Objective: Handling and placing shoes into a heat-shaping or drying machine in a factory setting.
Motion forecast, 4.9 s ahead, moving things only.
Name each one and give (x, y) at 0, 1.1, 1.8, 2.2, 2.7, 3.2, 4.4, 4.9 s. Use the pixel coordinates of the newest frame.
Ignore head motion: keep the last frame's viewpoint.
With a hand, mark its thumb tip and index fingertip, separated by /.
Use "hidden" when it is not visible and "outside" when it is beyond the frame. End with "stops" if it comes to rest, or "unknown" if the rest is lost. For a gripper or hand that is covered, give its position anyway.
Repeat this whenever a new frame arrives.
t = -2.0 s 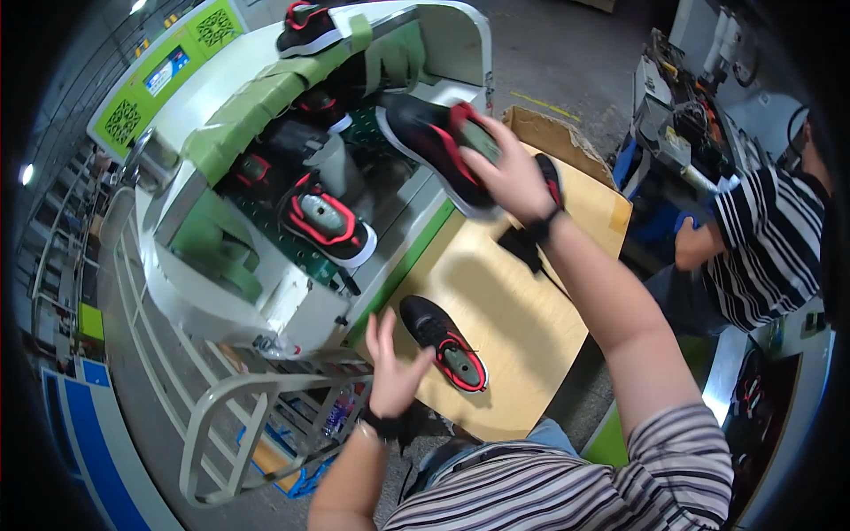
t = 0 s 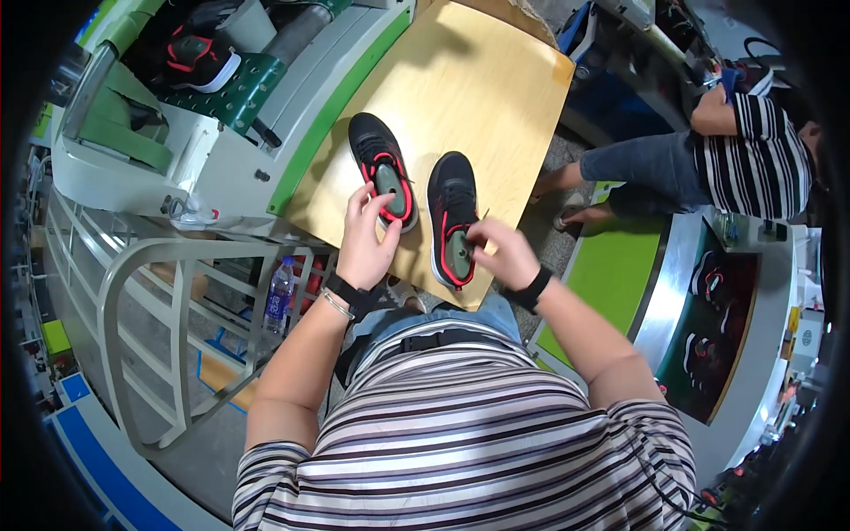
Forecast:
black and red sneaker: (382, 170) (326, 103) (242, 89) (216, 96) (213, 59) (176, 60) stops
black and red sneaker: (453, 216) (391, 155) outside outside stops
black and red sneaker: hidden (485, 56) (485, 56) (485, 56) (442, 164) (446, 207) (458, 211) (441, 211)
left hand: (398, 224)/(390, 197) (327, 115)/(274, 73) (241, 63)/(197, 59) (212, 60)/(182, 54) (262, 44)/(207, 26) (416, 191)/(418, 180) (439, 213)/(443, 193) (440, 222)/(438, 202)
right hand: (471, 249)/(469, 236) (385, 196)/(420, 156) outside (440, 2)/outside (433, 199)/(432, 177) (428, 262)/(455, 197) (433, 257)/(465, 204) (443, 260)/(459, 213)

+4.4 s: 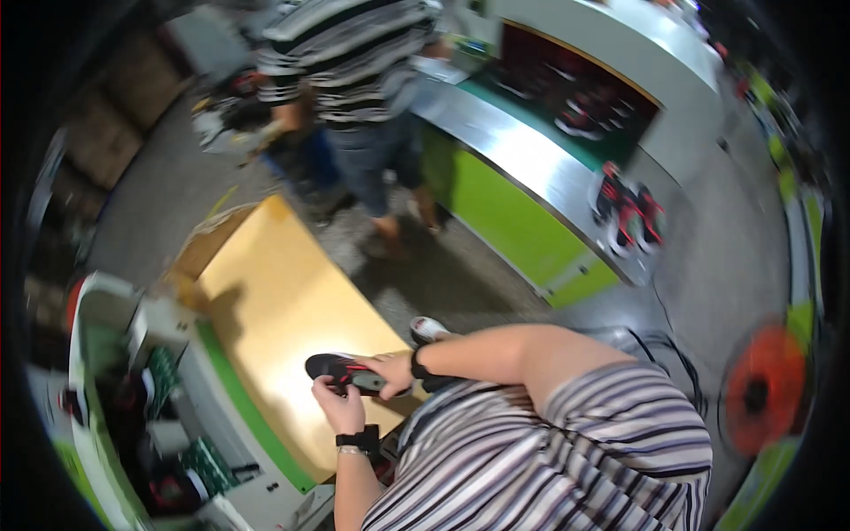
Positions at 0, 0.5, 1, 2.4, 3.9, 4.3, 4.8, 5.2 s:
black and red sneaker: (348, 374) (344, 388) (319, 434) (320, 435) (183, 459) (171, 470) (164, 492) (164, 492)
black and red sneaker: hidden (204, 206) (204, 206) (328, 376) (171, 375) (133, 403) stops
black and red sneaker: hidden hidden hidden hidden (210, 274) (210, 274) (257, 345) (315, 380)
left hand: (348, 387)/(333, 379) (359, 386)/(344, 379) (340, 437)/(318, 436) (339, 420)/(317, 439) (223, 470)/(202, 490) (182, 472)/(181, 508) (388, 423)/(342, 435) (383, 415)/(335, 426)
right hand: (385, 402)/(354, 357) (389, 397)/(357, 367) (276, 344)/(251, 330) (368, 334)/(354, 338) (181, 359)/(173, 331) (173, 409)/(158, 404) (313, 352)/(296, 326) (324, 390)/(340, 364)

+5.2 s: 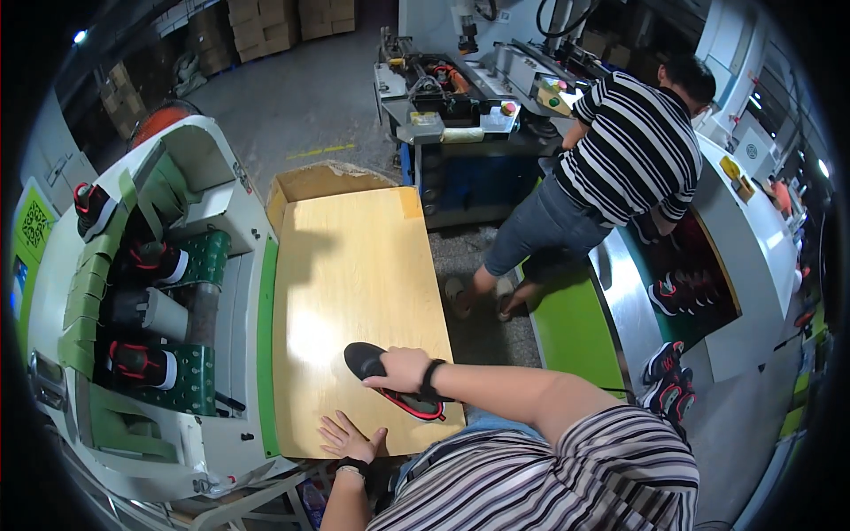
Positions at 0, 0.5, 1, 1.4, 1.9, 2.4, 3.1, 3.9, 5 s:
black and red sneaker: (392, 380) (407, 384) (422, 377) (416, 373) (416, 367) (428, 387) (392, 389) (383, 384) (396, 307)
black and red sneaker: hidden hidden hidden hidden hidden hidden hidden (353, 230) (292, 341)
left hand: (387, 432)/(335, 414) (383, 429)/(329, 408) (370, 431)/(318, 411) (368, 436)/(318, 415) (364, 428)/(317, 407) (368, 430)/(320, 411) (383, 429)/(333, 411) unknown
right hand: (368, 385)/(393, 371) (403, 397)/(396, 391) (392, 398)/(387, 391) (392, 410)/(386, 399) (384, 394)/(385, 390) (371, 370)/(359, 367) (393, 385)/(395, 351) (406, 406)/(397, 359) (400, 349)/(401, 308)

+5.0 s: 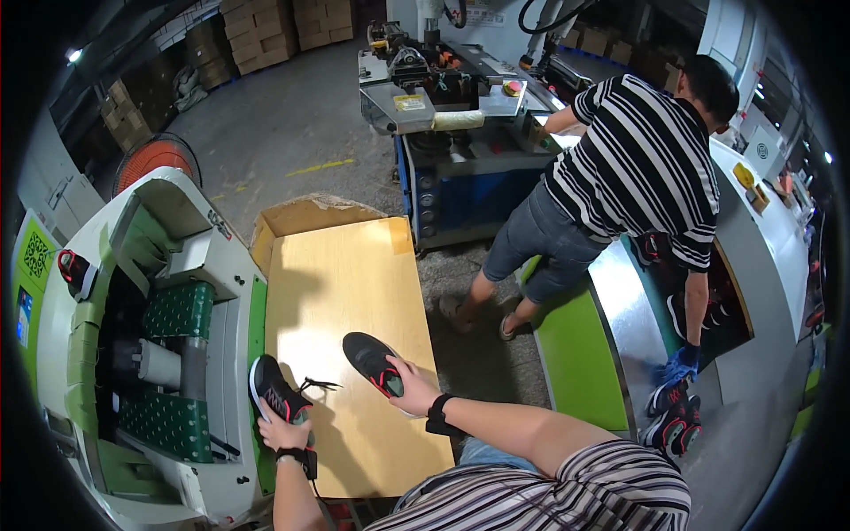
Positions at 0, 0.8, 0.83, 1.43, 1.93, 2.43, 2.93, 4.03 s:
black and red sneaker: (380, 369) (380, 419) (381, 419) (374, 419) (378, 421) (322, 376) (173, 309) hidden
black and red sneaker: (279, 398) (345, 478) (345, 479) (325, 482) (339, 480) (286, 464) (164, 433) (135, 426)
left hand: (310, 427)/(257, 400) (319, 434)/(295, 428) (321, 440)/(302, 435) (335, 492)/(329, 484) (347, 501)/(334, 484) (295, 479)/(263, 464) (162, 425)/(131, 434) (374, 471)/(316, 459)
right hand: (391, 397)/(391, 355) (405, 446)/(393, 404) (405, 448)/(392, 405) (401, 448)/(391, 411) (409, 460)/(395, 412) (342, 388)/(338, 363) (179, 322)/(172, 283) (422, 469)/(396, 434)

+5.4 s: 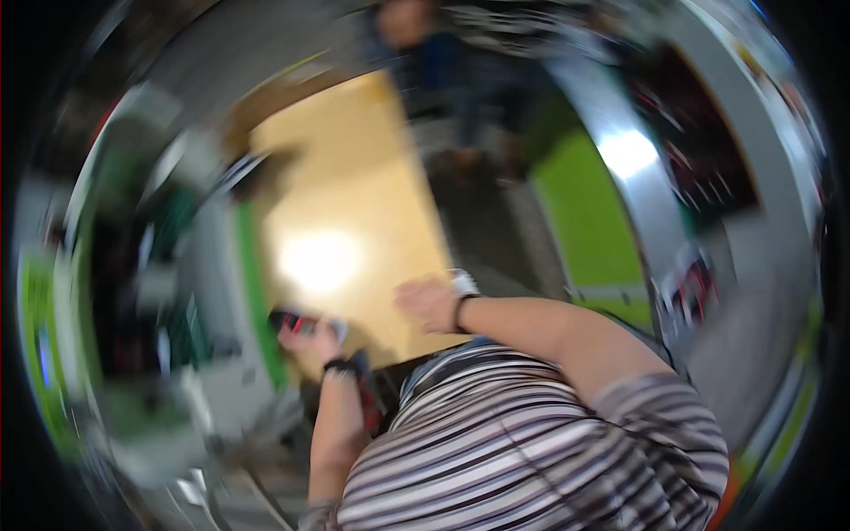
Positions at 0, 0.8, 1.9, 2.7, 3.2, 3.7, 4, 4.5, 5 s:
black and red sneaker: (303, 325) (302, 336) (322, 324) (303, 345) stops
black and red sneaker: (242, 173) (273, 157) (348, 313) (331, 317) stops
black and red sneaker: hidden hidden hidden hidden (292, 256) (292, 256) (292, 256) (292, 256) (309, 257)
left hand: (326, 318)/(285, 320) (354, 334)/(314, 355) (355, 313)/(320, 293) (348, 315)/(309, 299) (340, 320)/(303, 304) (346, 318)/(308, 303) (345, 324)/(307, 308) (371, 323)/(315, 311) (322, 327)/(281, 335)
right hand: (426, 332)/(399, 302) (289, 178)/(294, 150) (409, 340)/(385, 303) (387, 325)/(370, 292) (388, 317)/(371, 301) (411, 322)/(389, 315) (410, 323)/(389, 320) (345, 271)/(331, 244) (325, 262)/(298, 249)

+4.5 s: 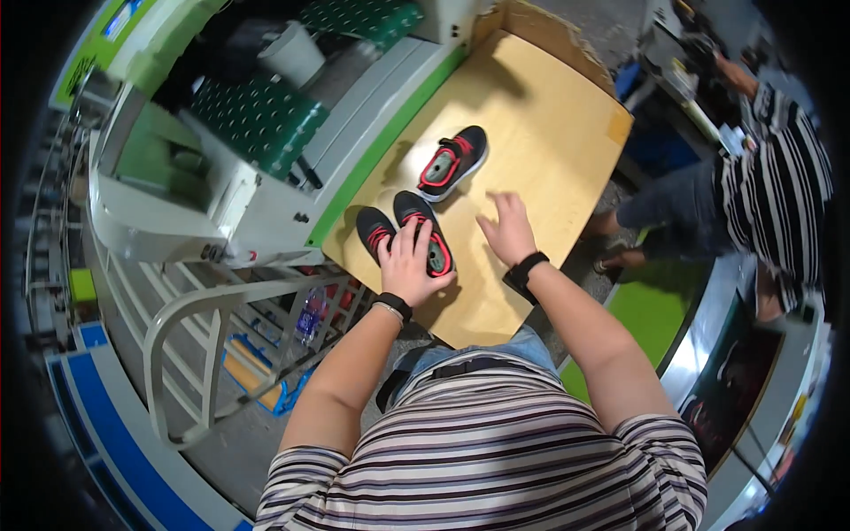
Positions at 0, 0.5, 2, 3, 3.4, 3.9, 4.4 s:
black and red sneaker: (380, 239) (380, 239) (380, 239) (408, 275) (383, 275) stops
black and red sneaker: (452, 162) (462, 176) (476, 233) stops
black and red sneaker: hidden hidden (479, 104) (514, 230) (512, 223) (520, 217) (527, 225)
left hand: (450, 276)/(427, 222) (423, 244)/(383, 210) (449, 255)/(434, 236) (395, 244)/(397, 232) (459, 278)/(419, 232) (466, 280)/(452, 233) (469, 288)/(456, 241)
right hand: (478, 220)/(491, 190) (470, 194)/(460, 159) (464, 121)/(484, 86) (510, 261)/(526, 211) (508, 252)/(522, 205) (519, 250)/(533, 201) (524, 254)/(541, 209)

